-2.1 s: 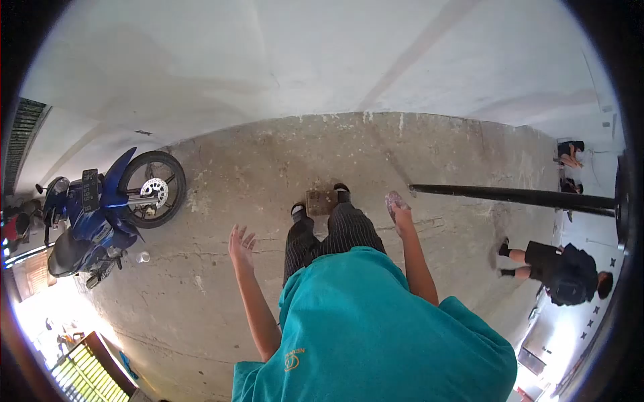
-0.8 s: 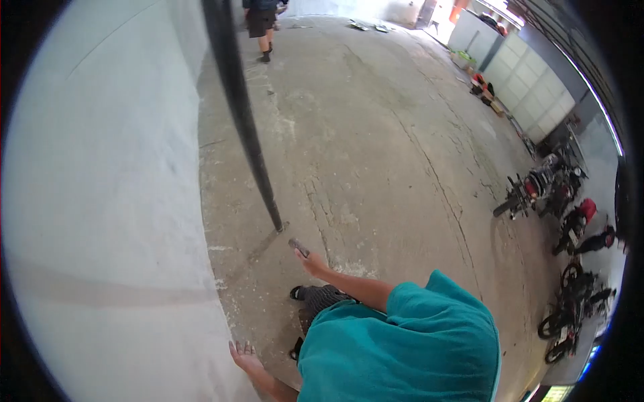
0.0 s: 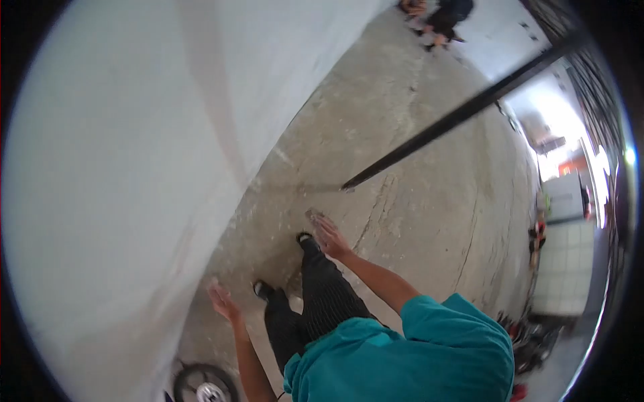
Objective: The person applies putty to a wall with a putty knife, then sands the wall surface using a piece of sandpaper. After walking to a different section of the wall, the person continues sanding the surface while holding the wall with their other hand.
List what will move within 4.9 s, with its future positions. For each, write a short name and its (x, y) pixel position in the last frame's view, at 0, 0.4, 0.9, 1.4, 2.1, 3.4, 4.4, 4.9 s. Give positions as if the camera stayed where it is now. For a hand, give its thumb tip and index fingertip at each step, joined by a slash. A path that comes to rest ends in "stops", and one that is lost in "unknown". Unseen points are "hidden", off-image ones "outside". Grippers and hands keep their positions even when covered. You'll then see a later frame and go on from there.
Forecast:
folded reddish-brown sandpaper: (317, 223) (300, 249) (313, 267) (288, 203) (270, 209) (263, 204) (228, 191) (253, 180)
left hand: (219, 287)/(217, 282) (285, 279)/(283, 275) (309, 298)/(305, 294) (247, 255)/(245, 252) (244, 249)/(240, 247) (226, 236)/(225, 228) (202, 250)/(193, 253) (214, 212)/(212, 205)
right hand: (316, 234)/(313, 220) (305, 256)/(300, 249) (315, 271)/(309, 266) (289, 209)/(289, 203) (273, 213)/(269, 210) (262, 207)/(263, 209) (223, 199)/(228, 183) (246, 185)/(254, 172)

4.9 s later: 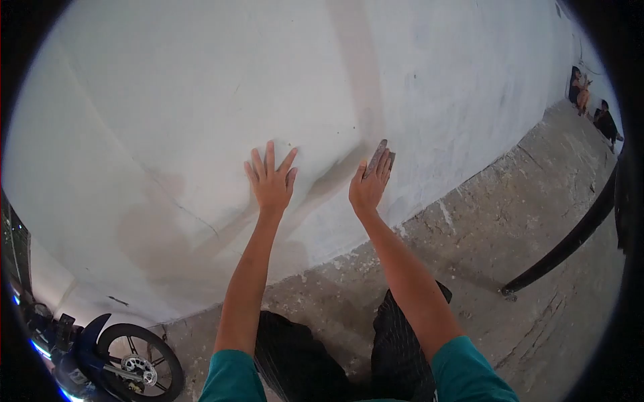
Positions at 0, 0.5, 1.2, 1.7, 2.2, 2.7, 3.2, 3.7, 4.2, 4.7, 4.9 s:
folded reddish-brown sandpaper: (379, 160) (358, 140) (347, 116) (397, 135) (385, 111) (402, 158) (411, 147) (385, 101) (404, 129) (388, 106) (403, 109)
left hand: (293, 168)/(293, 149) (233, 163)/(216, 150) (205, 178)/(191, 165) (191, 169)/(172, 158) (204, 161)/(168, 150) (204, 161)/(169, 151) (203, 160)/(168, 150) (204, 160)/(169, 150) (206, 162)/(171, 150) (209, 167)/(171, 153) (221, 176)/(180, 155)
right hand: (365, 161)/(386, 149) (347, 147)/(362, 126) (335, 123)/(359, 110) (390, 126)/(402, 127) (371, 115)/(391, 106) (398, 148)/(410, 155) (402, 137)/(419, 139) (367, 106)/(393, 96) (396, 120)/(410, 122) (375, 100)/(396, 102) (391, 105)/(401, 98)

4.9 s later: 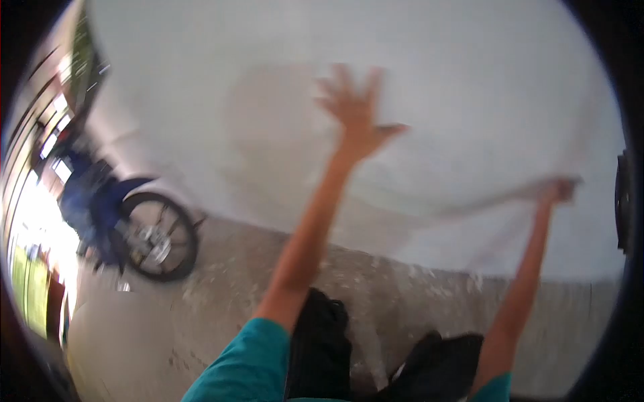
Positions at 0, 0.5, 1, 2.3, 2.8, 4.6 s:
folded reddish-brown sandpaper: (565, 189) (565, 192) (564, 193) (553, 198) (552, 201) (527, 234)
left hand: (408, 131)/(376, 73) (407, 144)/(377, 79) (406, 144)/(377, 80) (409, 137)/(381, 81) (406, 146)/(375, 81) (405, 129)/(383, 79)
right hand: (560, 178)/(569, 178) (562, 182)/(572, 182) (561, 183)/(571, 182) (539, 188)/(554, 187) (549, 187)/(556, 193) (524, 222)/(533, 221)

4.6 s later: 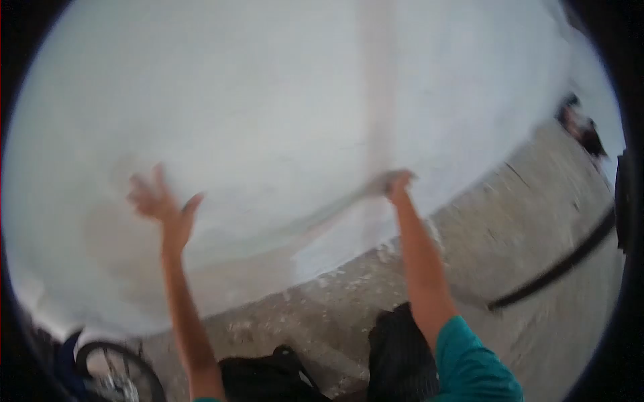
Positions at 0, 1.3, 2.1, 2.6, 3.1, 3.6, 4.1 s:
folded reddish-brown sandpaper: (401, 183) hidden (344, 117) (408, 168) (363, 139) (297, 144) (390, 185)
left hand: (200, 194)/(158, 169) (184, 303)/(149, 289) (228, 252)/(210, 229) (234, 243)/(209, 223) (225, 249)/(199, 228) (219, 257)/(192, 236) (158, 209)/(125, 197)
right hand: (389, 176)/(399, 169) (190, 161)/(195, 125) (331, 119)/(357, 104) (405, 154)/(411, 160) (346, 132)/(376, 124) (282, 158)/(287, 129) (387, 172)/(398, 176)

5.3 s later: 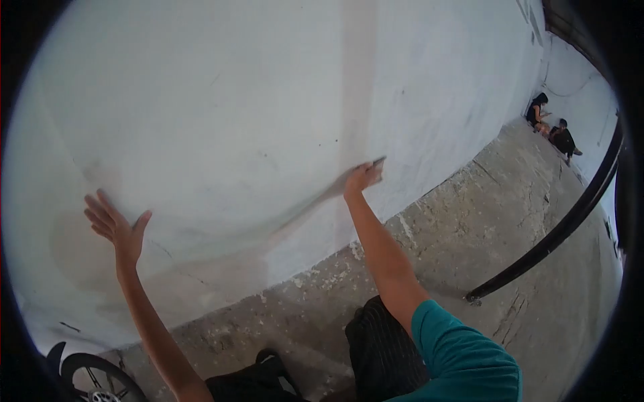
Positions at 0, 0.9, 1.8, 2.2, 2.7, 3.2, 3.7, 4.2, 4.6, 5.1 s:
folded reddish-brown sandpaper: (373, 171) (376, 179) (364, 119) (370, 189) (371, 136) (368, 111) (358, 207) (337, 96) (382, 174) (381, 157)
right hand: (369, 159)/(380, 164) (376, 172)/(380, 178) (347, 126)/(357, 105) (367, 176)/(375, 179) (357, 127)/(375, 130) (357, 116)/(375, 106) (360, 198)/(356, 202) (330, 108)/(348, 89) (377, 171)/(383, 168) (375, 148)/(388, 152)

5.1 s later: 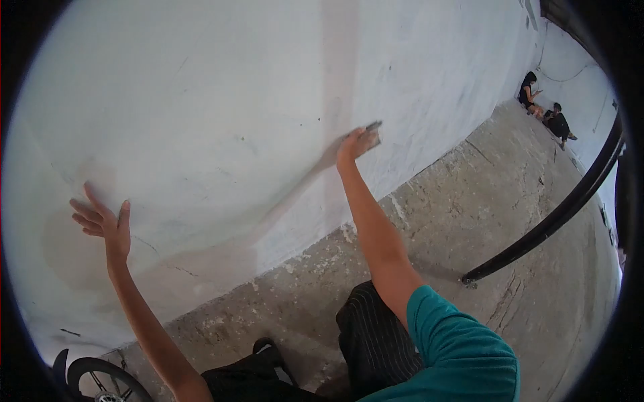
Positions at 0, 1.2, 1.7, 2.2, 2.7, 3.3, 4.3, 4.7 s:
folded reddish-brown sandpaper: (369, 136) (370, 130) (356, 90) (360, 171) (311, 76) (364, 165) (338, 186) (346, 76)
right hand: (362, 127)/(376, 131) (358, 123)/(377, 121) (340, 104)/(359, 86) (357, 160)/(360, 171) (297, 89)/(325, 61) (360, 148)/(369, 157) (349, 173)/(344, 180) (333, 85)/(356, 79)

